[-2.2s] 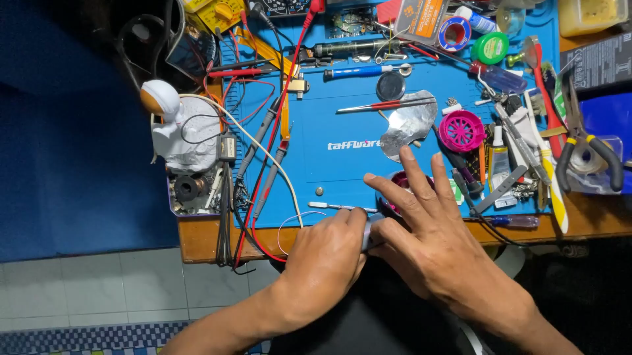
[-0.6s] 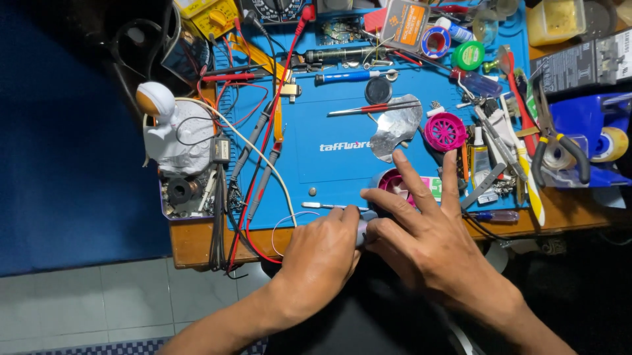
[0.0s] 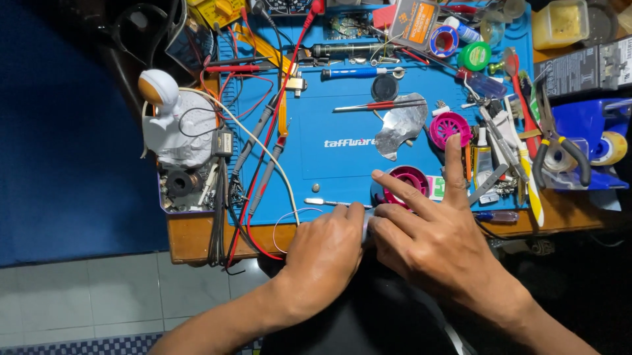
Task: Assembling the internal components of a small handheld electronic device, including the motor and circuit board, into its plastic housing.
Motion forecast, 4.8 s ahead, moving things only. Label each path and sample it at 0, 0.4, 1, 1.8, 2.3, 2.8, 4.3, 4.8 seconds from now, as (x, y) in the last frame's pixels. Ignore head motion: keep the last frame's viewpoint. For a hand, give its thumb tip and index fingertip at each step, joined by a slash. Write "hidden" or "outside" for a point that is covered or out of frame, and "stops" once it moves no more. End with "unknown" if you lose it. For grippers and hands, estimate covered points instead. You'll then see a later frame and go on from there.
left hand: (351, 230)/(354, 224) (360, 245)/(353, 220) (371, 242)/(356, 222) (360, 241)/(350, 224) (375, 241)/(360, 219) (383, 248)/(364, 229) (399, 245)/(379, 226) (382, 246)/(366, 220)
right hand: (366, 221)/(379, 226) (388, 241)/(372, 222) (416, 229)/(423, 175) (391, 221)/(380, 201) (410, 243)/(425, 220) (397, 241)/(398, 217) (397, 234)/(395, 217) (414, 233)/(413, 221)

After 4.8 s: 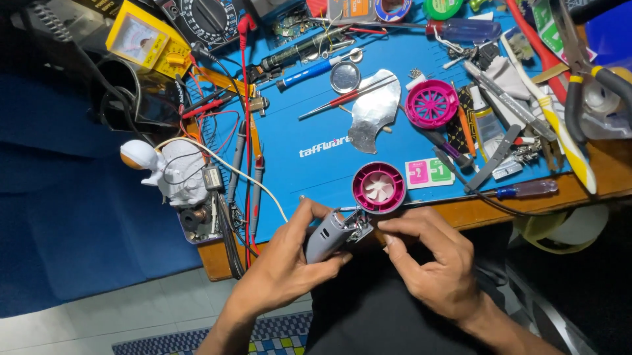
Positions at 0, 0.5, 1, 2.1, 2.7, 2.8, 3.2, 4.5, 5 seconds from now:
small silver switch button: hidden hidden hidden hidden hidden hidden (388, 237) (354, 243) (364, 236)
left hand: (349, 257)/(335, 230) (348, 266)/(336, 238) (341, 265)/(330, 238) (340, 263)/(330, 235) (341, 265)/(335, 238) (342, 265)/(336, 238) (342, 265)/(337, 236) (336, 267)/(334, 236) (335, 259)/(331, 230)
right hand: (389, 236)/(383, 224) (392, 239)/(372, 233) (374, 248)/(354, 229) (382, 247)/(359, 227) (381, 245)/(367, 235) (385, 246)/(367, 234) (393, 244)/(393, 243) (357, 249)/(348, 230) (367, 243)/(359, 225)

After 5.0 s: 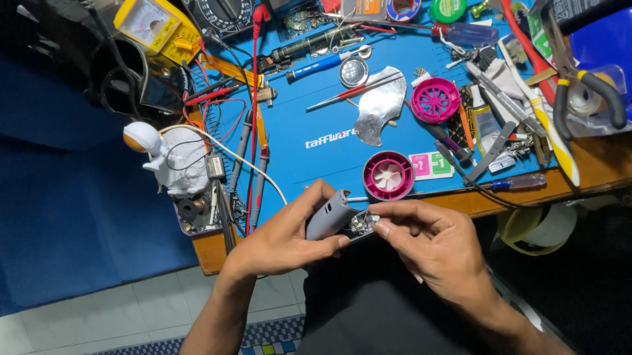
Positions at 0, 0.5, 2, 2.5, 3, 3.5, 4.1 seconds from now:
small silver switch button: (373, 220) (360, 226) hidden (399, 228) (409, 224) (393, 217) (366, 227)
left hand: (347, 240)/(341, 215) (348, 247)/(342, 220) (351, 242)/(349, 229) (350, 237)/(339, 221) (354, 238)/(346, 223) stops
right hand: (376, 226)/(367, 210) (362, 234)/(354, 208) (370, 232)/(364, 213) (402, 235)/(393, 210) (421, 220)/(399, 217) (398, 226)/(398, 206) (371, 225)/(371, 215)

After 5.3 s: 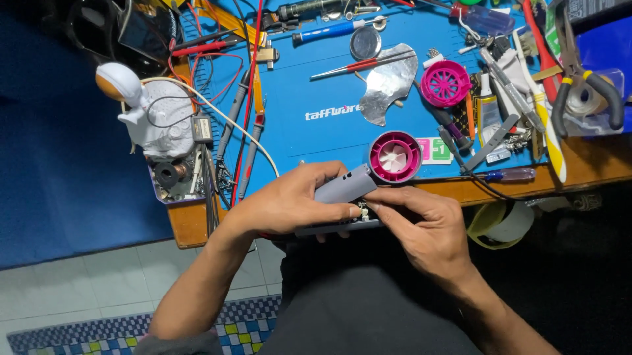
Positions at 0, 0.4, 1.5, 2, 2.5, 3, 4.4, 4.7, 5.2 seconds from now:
gray plastic fan handle housing with circuit board: (345, 191) (343, 192) (340, 192) (339, 193) (342, 196) (341, 199) (350, 217) (351, 220) (359, 223)
left hand: (352, 209)/(346, 202) (351, 206)/(345, 200) (347, 211)/(347, 205) (349, 212)/(348, 205) (347, 214)/(343, 205) (348, 221)/(347, 207) (355, 242)/(376, 192) (353, 242)/(376, 196) (344, 246)/(366, 201)
right hand: (375, 202)/(364, 194) (375, 206)/(363, 195) (372, 205)/(361, 193) (374, 204)/(361, 196) (372, 207)/(360, 202) (363, 225)/(362, 204) (378, 235)/(388, 204) stops

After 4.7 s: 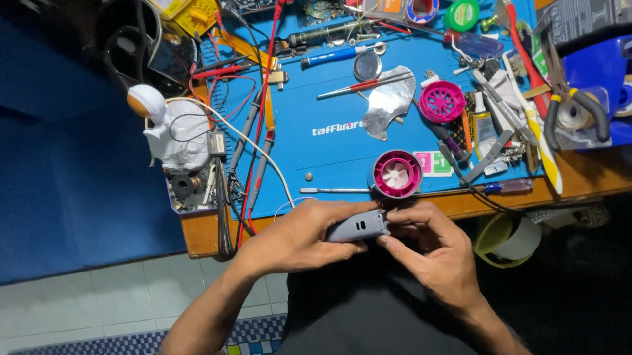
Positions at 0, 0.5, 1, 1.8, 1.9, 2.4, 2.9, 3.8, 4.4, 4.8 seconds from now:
gray plastic fan handle housing with circuit board: (355, 227) (364, 231) (367, 231) (369, 231) (370, 230) (376, 230) (372, 233) (363, 229) (374, 228) (376, 226)
left hand: (358, 248)/(379, 205) (349, 253)/(370, 209) (352, 249)/(369, 213) (358, 250)/(368, 215) (358, 248)/(368, 215) (361, 240)/(365, 216) (353, 251)/(364, 219) (361, 246)/(363, 217) (368, 244)/(360, 218) (367, 244)/(355, 227)
right hand: (383, 240)/(389, 216) (384, 242)/(393, 217) (389, 236)/(386, 226) (386, 233)/(381, 233) (385, 234)/(384, 226) (379, 240)/(384, 236) (381, 240)/(379, 236) (380, 245)/(376, 229) stops

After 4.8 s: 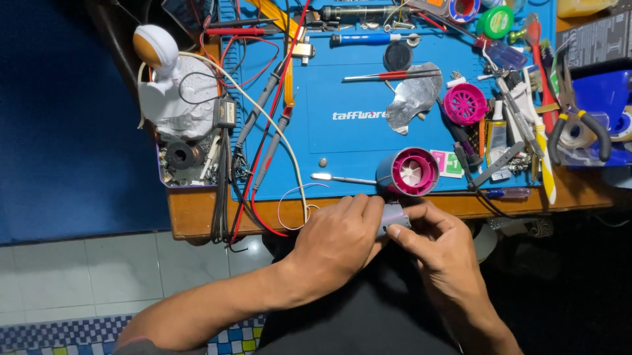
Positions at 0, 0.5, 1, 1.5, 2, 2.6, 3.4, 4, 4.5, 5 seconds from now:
gray plastic fan handle housing with circuit board: (392, 219) (389, 219) (392, 219) (382, 217) (373, 222) (377, 216) (376, 211) (333, 230) (342, 217) (395, 201)
gray and pink fan motor head: (410, 172) (410, 172) (410, 172) (410, 172) (405, 172) (428, 152) stops
left hand: (378, 237)/(372, 218) (387, 239)/(371, 216) (388, 233)/(372, 217) (391, 235)/(383, 203) (367, 181)/(376, 217) (363, 190)/(380, 214) (360, 189)/(375, 216) (314, 251)/(317, 255) (323, 210)/(318, 221) (394, 178)/(393, 199)
right hand: (389, 230)/(393, 219) (402, 219)/(394, 218) (398, 228)/(394, 219) (393, 228)/(396, 220) (391, 245)/(405, 205) (385, 238)/(401, 209) (395, 217)/(387, 199) (427, 203)/(417, 227) (390, 206)/(382, 201) (392, 219)/(395, 198)

